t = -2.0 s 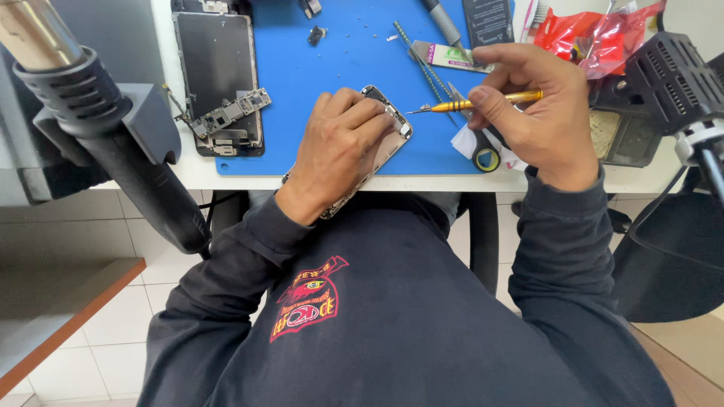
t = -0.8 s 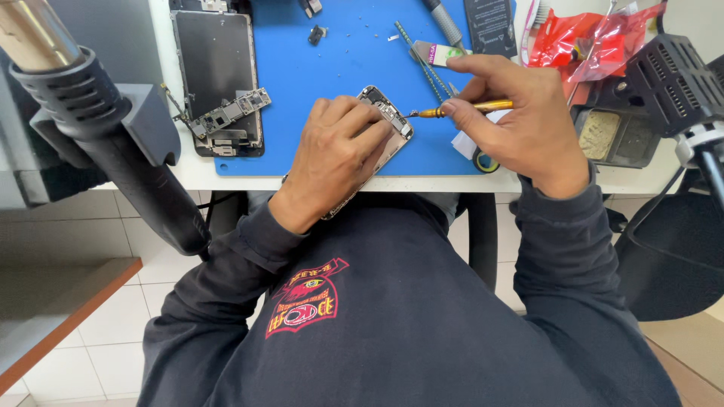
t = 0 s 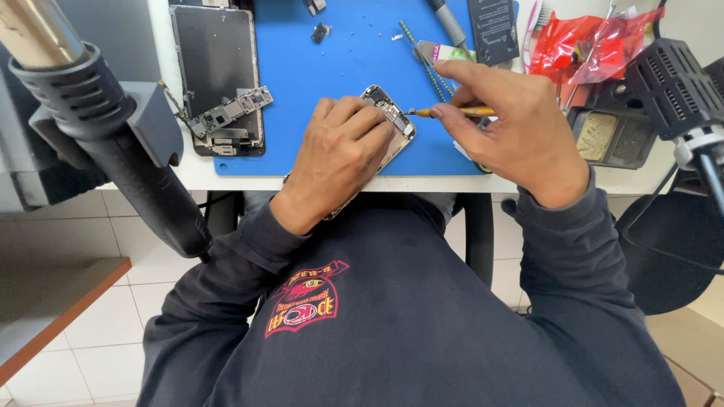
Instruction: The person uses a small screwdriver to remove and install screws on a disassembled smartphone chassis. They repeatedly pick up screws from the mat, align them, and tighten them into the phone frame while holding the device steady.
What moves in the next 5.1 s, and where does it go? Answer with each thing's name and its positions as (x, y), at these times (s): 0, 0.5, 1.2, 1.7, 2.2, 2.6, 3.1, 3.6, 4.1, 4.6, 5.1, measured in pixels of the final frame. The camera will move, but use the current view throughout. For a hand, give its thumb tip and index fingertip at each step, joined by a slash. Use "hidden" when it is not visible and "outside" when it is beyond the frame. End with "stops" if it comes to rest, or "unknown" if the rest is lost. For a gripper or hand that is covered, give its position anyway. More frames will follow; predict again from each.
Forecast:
gold precision screwdriver: (452, 112) (449, 112) (449, 111) (429, 112) (431, 111) (433, 111) (436, 110) (451, 123) (447, 127) (455, 127) (462, 124)
right hand: (438, 106)/(439, 67) (434, 108)/(430, 68) (434, 107)/(430, 64) (430, 116)/(397, 79) (412, 109)/(409, 66) (410, 116)/(390, 46) (435, 111)/(400, 65) (447, 125)/(427, 78) (445, 129)/(424, 82) (458, 133)/(435, 54) (461, 132)/(447, 51)

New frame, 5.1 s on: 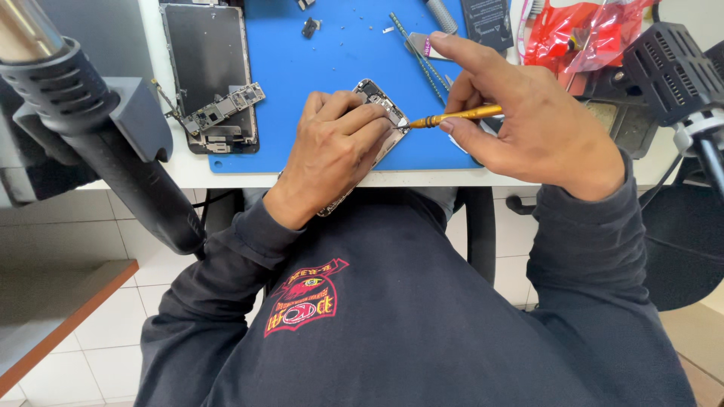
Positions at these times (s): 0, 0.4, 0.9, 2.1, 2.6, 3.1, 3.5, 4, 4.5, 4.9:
gold precision screwdriver: (452, 116) (451, 115) (451, 114) (446, 90) (452, 91) (465, 109) (467, 106) (473, 98) (466, 92) (456, 97)
open smartphone chassis: (348, 148) (348, 148) (349, 148) (347, 149) (346, 149) (346, 148) (347, 148) (342, 138) (337, 117) (336, 118)
left hand: (393, 126)/(387, 126) (394, 127)/(388, 123) (394, 127)/(391, 123) (394, 126)/(385, 125) (390, 128)/(386, 126) (390, 126)/(390, 119) (389, 124)/(388, 116) (387, 147)/(390, 117) (390, 128)/(396, 96) (390, 129)/(394, 96)
right hand: (453, 124)/(434, 43) (451, 122)/(431, 40) (449, 123)/(431, 40) (431, 100)/(466, 33) (440, 99)/(477, 31) (458, 109)/(502, 59) (466, 106)/(517, 60) (474, 95)/(525, 48) (464, 91)/(521, 37) (451, 98)/(502, 47)

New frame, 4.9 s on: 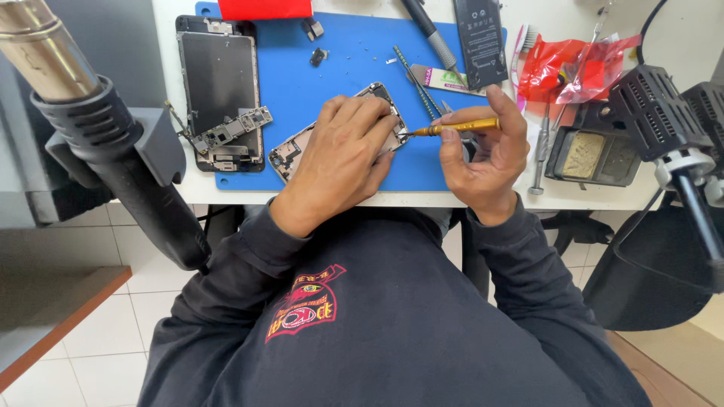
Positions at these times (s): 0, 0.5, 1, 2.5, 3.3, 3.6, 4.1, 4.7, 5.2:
gold precision screwdriver: (452, 128) (448, 128) (447, 131) (455, 134) (435, 134) (418, 136) hidden hidden hidden
left hand: (389, 153)/(394, 123) (389, 153)/(394, 125) (389, 154)/(394, 126) (390, 154)/(394, 126) (389, 155)/(393, 129) (389, 154)/(393, 127) (387, 150)/(388, 133) (385, 151)/(382, 137) (384, 154)/(376, 145)
right hand: (448, 128)/(495, 86) (445, 128)/(488, 87) (442, 133)/(483, 93) (447, 138)/(480, 107) (424, 135)/(430, 113) (415, 138)/(406, 128) (405, 130)/(434, 139) (409, 127)/(426, 143) (407, 126)/(402, 129)

